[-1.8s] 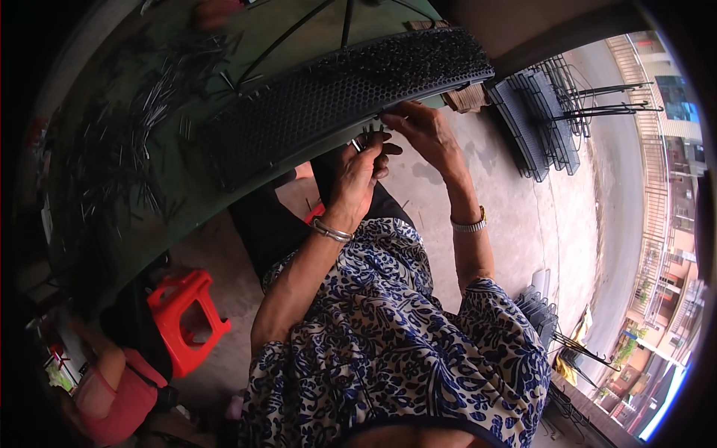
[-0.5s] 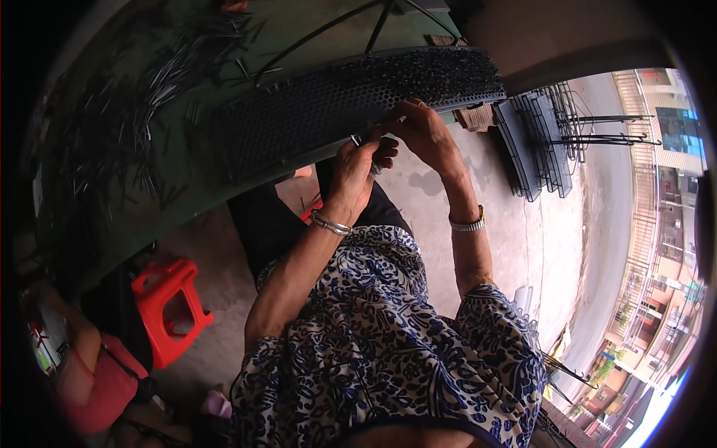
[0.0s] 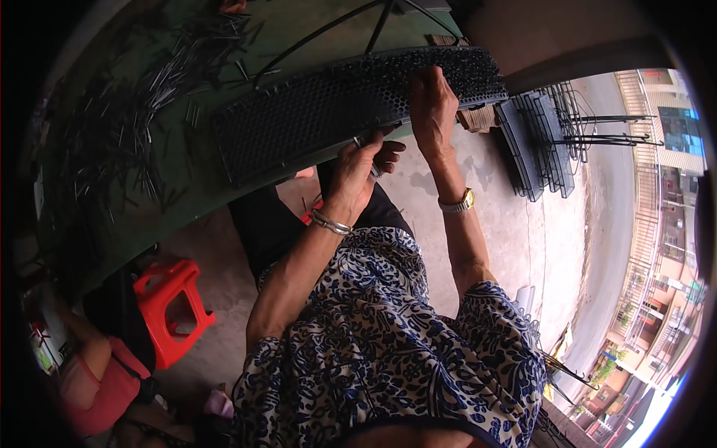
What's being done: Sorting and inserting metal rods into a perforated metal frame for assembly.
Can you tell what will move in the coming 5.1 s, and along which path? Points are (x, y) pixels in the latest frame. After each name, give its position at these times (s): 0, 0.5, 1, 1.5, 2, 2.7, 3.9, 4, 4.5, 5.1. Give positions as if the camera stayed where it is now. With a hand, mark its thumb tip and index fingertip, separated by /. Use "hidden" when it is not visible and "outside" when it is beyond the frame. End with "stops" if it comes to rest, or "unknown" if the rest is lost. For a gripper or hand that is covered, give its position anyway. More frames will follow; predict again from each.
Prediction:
small bunch of dark metal rods: (366, 153) (365, 155) (370, 155) (371, 150) (376, 148) (380, 153) (387, 151) (386, 153) hidden hidden
left hand: (380, 132)/(392, 131) (382, 133)/(393, 130) (387, 137)/(399, 135) (386, 134)/(398, 144) (386, 135)/(398, 147) (390, 150)/(393, 149) (396, 141)/(414, 146) (393, 140)/(412, 147) (385, 130)/(409, 135) (398, 150)/(413, 155)
right hand: (417, 78)/(419, 78) (399, 101)/(399, 94) (396, 131)/(392, 126) (428, 89)/(426, 87) (406, 89)/(409, 88) (426, 98)/(424, 96) (434, 95)/(434, 93) (429, 98)/(428, 95) (410, 149)/(405, 136) (443, 107)/(440, 101)

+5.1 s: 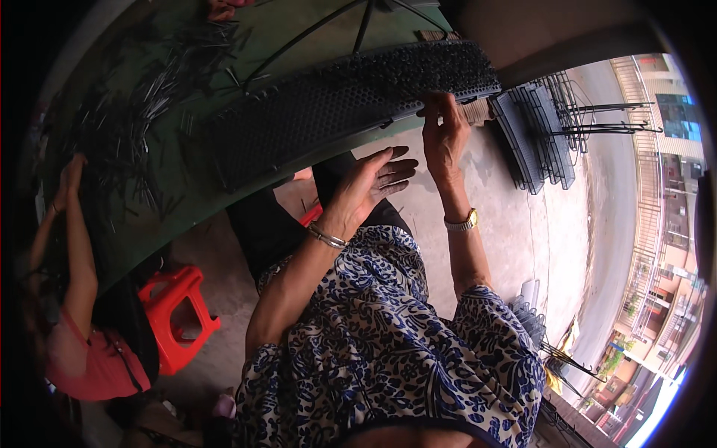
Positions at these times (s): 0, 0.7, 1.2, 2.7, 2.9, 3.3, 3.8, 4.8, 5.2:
left hand: (390, 147)/(406, 152) (359, 169)/(379, 169) (174, 172)/(192, 156) (182, 131)/(155, 94) (179, 124)/(158, 89) (177, 113)/(164, 86) (181, 109)/(175, 93) (159, 97)/(174, 98) (149, 88)/(163, 79)
right hand: (433, 102)/(430, 96) (413, 101)/(416, 98) (331, 105)/(328, 105) (186, 74)/(207, 57) (190, 79)/(207, 51) (195, 72)/(210, 56) (206, 95)/(210, 58) (165, 101)/(171, 93) (160, 102)/(160, 93)

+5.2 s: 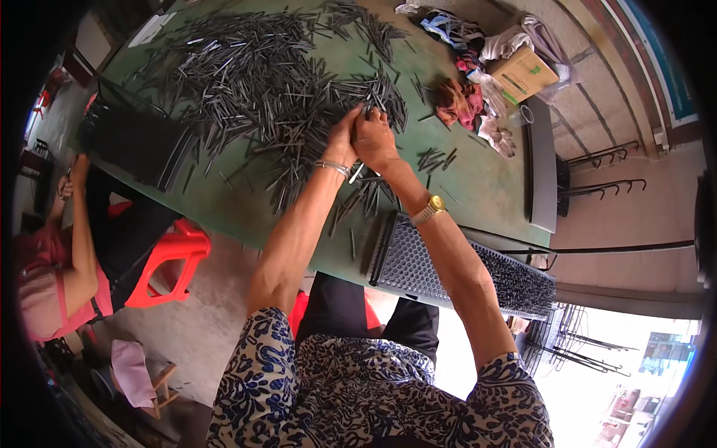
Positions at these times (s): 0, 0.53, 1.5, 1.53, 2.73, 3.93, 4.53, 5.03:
thick bundle of dark metal rods: (363, 119) (338, 104) (303, 130) (307, 130) (341, 168) (346, 179) (344, 169) (330, 155)
left hand: (357, 104)/(371, 111) (335, 77)/(336, 87) (321, 134)/(320, 137) (324, 136)/(323, 138) (351, 176)/(343, 155) (366, 167)/(363, 166) (347, 130)/(361, 138) (345, 157)/(334, 150)
right hand: (357, 129)/(360, 120) (349, 212)/(336, 198) (355, 168)/(348, 159) (356, 169)/(352, 162) (337, 153)/(338, 149) (363, 110)/(366, 124) (351, 163)/(352, 151) (350, 144)/(340, 132)

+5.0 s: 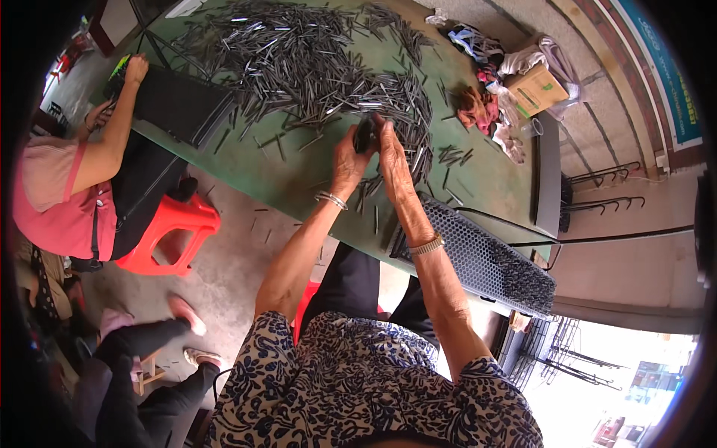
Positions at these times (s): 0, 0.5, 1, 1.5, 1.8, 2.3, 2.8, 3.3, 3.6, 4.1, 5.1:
thick bundle of dark metal rods: (365, 134) (365, 146) (373, 160) (374, 150) (373, 147) (364, 140) (371, 143) (367, 165) (367, 163) (358, 164) (383, 172)
left hand: (377, 140)/(368, 132) (380, 147)/(371, 135) (387, 142)/(386, 147) (377, 122)/(377, 128) (382, 125)/(380, 129) (378, 139)/(381, 140) (373, 151)/(376, 147) (373, 152)/(379, 150) (376, 153)/(378, 150) (371, 171)/(363, 156) (383, 145)/(390, 152)
right hand: (389, 124)/(376, 115) (370, 130)/(373, 127) (411, 106)/(411, 107) (387, 155)/(386, 140) (378, 164)/(386, 163) (373, 163)/(382, 148) (376, 163)/(383, 161) (389, 167)/(393, 162) (385, 171)/(387, 168) (379, 154)/(366, 144) (406, 162)/(406, 158)

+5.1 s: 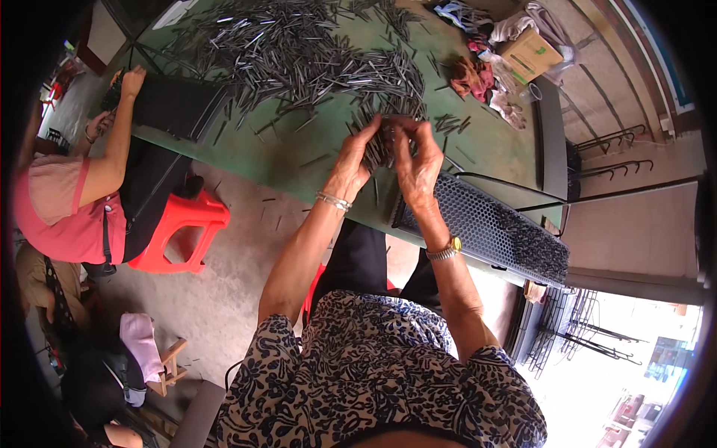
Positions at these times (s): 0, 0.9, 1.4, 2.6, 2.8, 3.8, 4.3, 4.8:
thick bundle of dark metal rods: (378, 143) (469, 197) (476, 253) (462, 241) (459, 239) (464, 254) (465, 259) (471, 261)
left hand: (376, 117)/(384, 124) (482, 209)/(482, 203) (484, 267)/(481, 268) (473, 258)/(473, 252) (472, 254)/(471, 249) (477, 261)/(477, 261) (478, 269)/(477, 266) (486, 258)/(486, 259)
right hand: (399, 130)/(398, 126) (497, 212)/(493, 197) (503, 241)/(490, 235) (490, 219)/(485, 219) (501, 211)/(495, 210) (486, 256)/(483, 255) (492, 261)/(489, 261) (533, 248)/(534, 248)

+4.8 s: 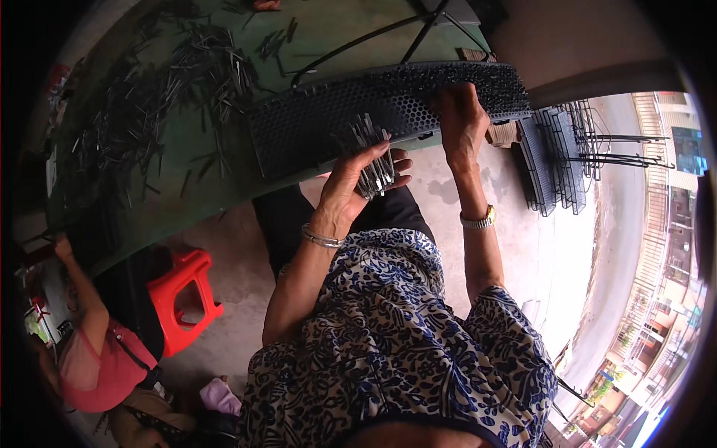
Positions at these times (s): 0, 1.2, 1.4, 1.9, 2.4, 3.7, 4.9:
thick bundle of dark metal rods: (371, 158) (381, 162) (381, 161) (381, 165) (384, 164) (384, 161) (391, 168)
left hand: (383, 143)/(391, 142) (401, 156)/(404, 157) (402, 155)/(403, 159) (402, 158)/(405, 155) (405, 160)/(408, 155) (402, 152)/(409, 149) (414, 166)/(416, 168)
right hand: (446, 92)/(448, 91) (425, 91)/(424, 87) (428, 92)/(425, 83) (408, 149)/(408, 149) (415, 142)/(410, 145) (442, 101)/(441, 96) (430, 143)/(424, 144)

